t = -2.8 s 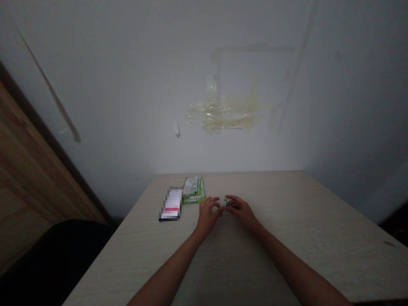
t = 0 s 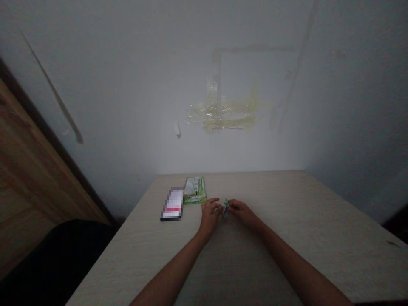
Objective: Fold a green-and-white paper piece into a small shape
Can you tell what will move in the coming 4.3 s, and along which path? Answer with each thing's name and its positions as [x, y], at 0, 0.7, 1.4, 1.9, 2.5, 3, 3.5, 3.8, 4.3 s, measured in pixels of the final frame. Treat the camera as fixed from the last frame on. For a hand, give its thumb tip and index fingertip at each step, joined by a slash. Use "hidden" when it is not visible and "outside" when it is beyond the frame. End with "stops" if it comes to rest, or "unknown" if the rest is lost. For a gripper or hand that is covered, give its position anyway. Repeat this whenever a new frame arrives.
small folded green-and-white paper shape: [226, 207] [226, 207] [227, 206] [225, 201] [246, 196] [249, 195] [251, 194] [253, 194] hidden
left hand: [221, 207]/[223, 209] [220, 207]/[222, 209] [224, 208]/[223, 210] [219, 209]/[220, 207] [225, 219]/[228, 213] [223, 217]/[226, 212] [215, 206]/[209, 195] [213, 207]/[210, 197] [209, 204]/[206, 196]
right hand: [227, 208]/[225, 210] [228, 208]/[226, 210] [229, 205]/[226, 198] [234, 206]/[232, 202] [251, 201]/[251, 200] [254, 200]/[253, 198] [254, 199]/[255, 198] [255, 199]/[255, 196] [245, 200]/[242, 195]

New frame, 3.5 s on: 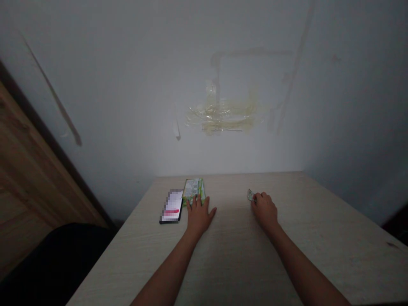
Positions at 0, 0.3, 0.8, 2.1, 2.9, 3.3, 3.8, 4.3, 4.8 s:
green-and-white printed paper sheet: hidden hidden hidden [199, 192] [228, 204] [226, 206] [225, 204] [225, 206] [225, 211]
left hand: [214, 208]/[208, 197] [213, 209]/[209, 199] [209, 206]/[206, 198] [208, 201]/[207, 202] [221, 214]/[221, 210] [221, 220]/[223, 215] [220, 216]/[222, 214] [222, 212]/[224, 206] [219, 211]/[222, 203]
right hand: [254, 200]/[254, 200] [255, 201]/[255, 198] [244, 202]/[241, 197] [233, 211]/[230, 210] [236, 213]/[233, 214] [232, 222]/[229, 208] [231, 222]/[228, 211] [235, 209]/[233, 210] [234, 210]/[230, 205]

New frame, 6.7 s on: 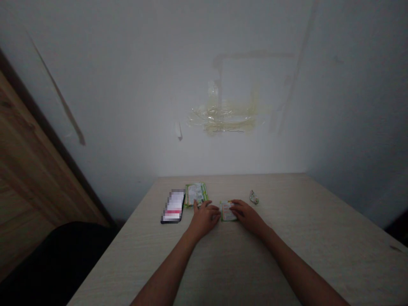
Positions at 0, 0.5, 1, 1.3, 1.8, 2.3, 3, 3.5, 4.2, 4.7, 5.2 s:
left hand: [220, 216]/[223, 215] [220, 216]/[222, 216] [219, 216]/[222, 215] [219, 217]/[223, 215] [220, 217]/[223, 216] [223, 217]/[223, 215] [223, 217]/[224, 212] [227, 215]/[225, 210] [227, 215]/[229, 208] stops
right hand: [233, 211]/[229, 210] [232, 212]/[227, 210] [232, 212]/[227, 210] [231, 213]/[227, 210] [231, 213]/[227, 210] [231, 214]/[227, 210] [235, 207]/[233, 207] [236, 209]/[234, 209] [237, 206]/[234, 206] [236, 205]/[232, 203] [235, 204]/[231, 200]

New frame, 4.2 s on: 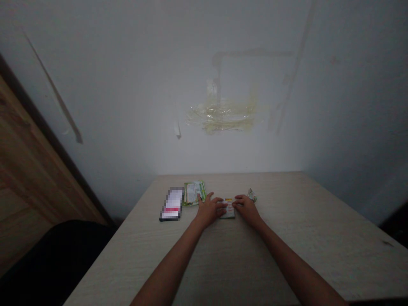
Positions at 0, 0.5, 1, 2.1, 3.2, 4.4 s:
right hand: [235, 204]/[233, 204] [234, 203]/[231, 201] [234, 202]/[230, 198] [234, 208]/[231, 203] [236, 217]/[232, 206] [232, 205]/[231, 205]

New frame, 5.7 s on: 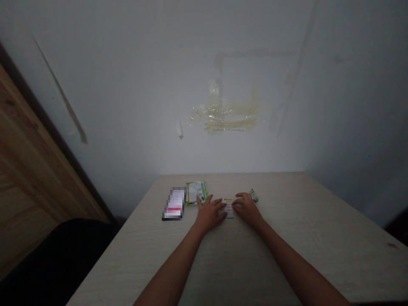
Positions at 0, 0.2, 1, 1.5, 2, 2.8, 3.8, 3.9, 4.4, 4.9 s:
right hand: [234, 206]/[233, 205] [233, 205]/[232, 205] [234, 210]/[232, 205] [234, 216]/[232, 206] [236, 213]/[234, 209] [235, 207]/[233, 206] [234, 202]/[230, 199] [234, 203]/[230, 199] [234, 205]/[232, 204] [233, 208]/[232, 204]

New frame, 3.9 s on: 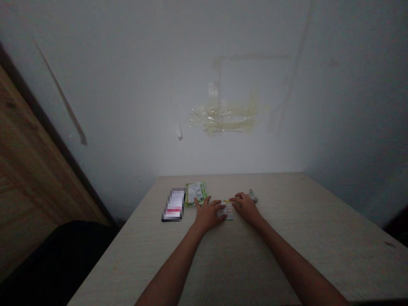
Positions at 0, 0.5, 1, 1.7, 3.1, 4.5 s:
right hand: [233, 203]/[230, 200] [233, 206]/[232, 204] [233, 208]/[231, 205] [234, 218]/[231, 205] [234, 207]/[232, 206] [233, 207]/[233, 203]

